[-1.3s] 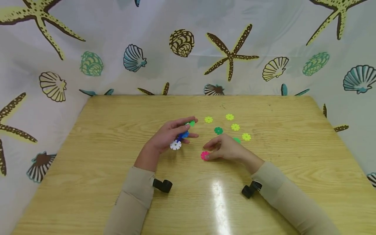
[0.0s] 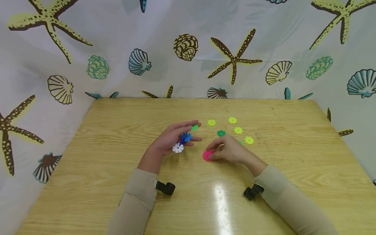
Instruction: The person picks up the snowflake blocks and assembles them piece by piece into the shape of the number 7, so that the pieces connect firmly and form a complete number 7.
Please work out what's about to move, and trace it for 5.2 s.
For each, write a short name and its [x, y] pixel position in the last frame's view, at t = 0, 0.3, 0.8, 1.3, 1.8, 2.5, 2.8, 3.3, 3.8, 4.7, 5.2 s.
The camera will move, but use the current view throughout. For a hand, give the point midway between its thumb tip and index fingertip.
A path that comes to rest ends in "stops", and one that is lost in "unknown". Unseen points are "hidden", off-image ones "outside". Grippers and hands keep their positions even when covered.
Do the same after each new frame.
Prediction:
multicolored snowflake block assembly: [187, 137] [187, 138] [188, 139] [189, 140] [192, 141] [193, 142] stops
pink snowflake block: [207, 155] [209, 151] [209, 138] [208, 134] [206, 134] stops
left hand: [185, 124] [186, 124] [186, 125] [187, 126] [189, 127] [191, 130] stops
right hand: [196, 150] [197, 146] [198, 135] [198, 131] [196, 132] [194, 132] [196, 130] [197, 130] [197, 131] [201, 117] [199, 121]

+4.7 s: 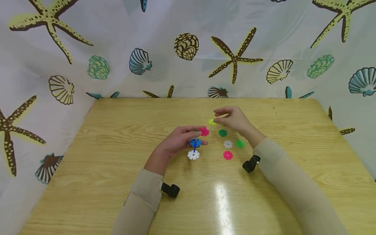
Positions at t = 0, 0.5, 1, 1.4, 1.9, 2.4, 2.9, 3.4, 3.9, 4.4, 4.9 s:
yellow snowflake block: [212, 122] [212, 122] [212, 122] [212, 121] [213, 121] [216, 122] [218, 121] [220, 123] [218, 126] [215, 129] [213, 132]
right hand: [202, 116] [200, 121] [200, 122] [200, 119] [200, 119] [203, 120] [206, 119] [208, 121] [207, 123] [205, 126] [203, 128]

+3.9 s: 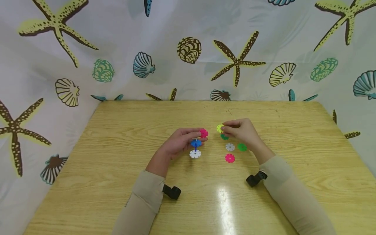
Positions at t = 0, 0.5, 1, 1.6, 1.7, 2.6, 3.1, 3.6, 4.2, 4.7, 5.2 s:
multicolored snowflake block assembly: [196, 144] [197, 144] [199, 145] [197, 144] [198, 145] [205, 151] [203, 151] [200, 149] stops
yellow snowflake block: [220, 129] [218, 131] [215, 134] [213, 135] [214, 136] [215, 135] [212, 136] stops
left hand: [191, 130] [192, 130] [193, 130] [194, 129] [195, 129] [199, 129] [198, 129] stops
right hand: [209, 126] [207, 128] [205, 131] [203, 132] [203, 132] [205, 129] [204, 129] [214, 122] [218, 120] stops

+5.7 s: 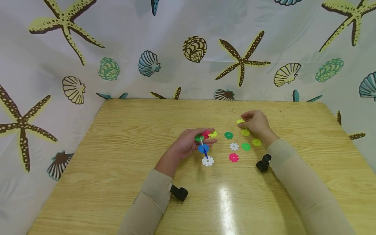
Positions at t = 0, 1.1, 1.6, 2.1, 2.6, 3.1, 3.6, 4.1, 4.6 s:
yellow snowflake block: [240, 122] [240, 121] [237, 122] [235, 125] [230, 127] [225, 130] [222, 132] stops
right hand: [225, 121] [225, 120] [223, 121] [220, 124] [216, 125] [212, 127] [211, 129] stops

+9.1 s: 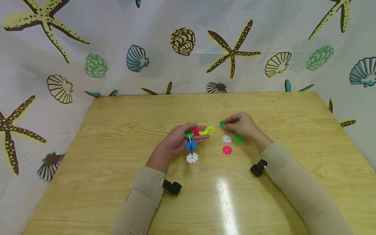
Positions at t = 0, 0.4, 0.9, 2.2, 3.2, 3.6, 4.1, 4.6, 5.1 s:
multicolored snowflake block assembly: [191, 146] [191, 145] [190, 146] [190, 146] [193, 148] [192, 149] [192, 150] [190, 151] [190, 158]
dark green snowflake block: [223, 124] [223, 124] [222, 125] [218, 129] [219, 132] [219, 133] [221, 131] [218, 129] [213, 133]
left hand: [190, 124] [190, 124] [190, 124] [190, 124] [194, 128] [194, 128] [193, 126] [192, 126] [193, 134]
right hand: [210, 124] [210, 123] [209, 122] [206, 125] [207, 128] [207, 129] [208, 127] [205, 125] [202, 129]

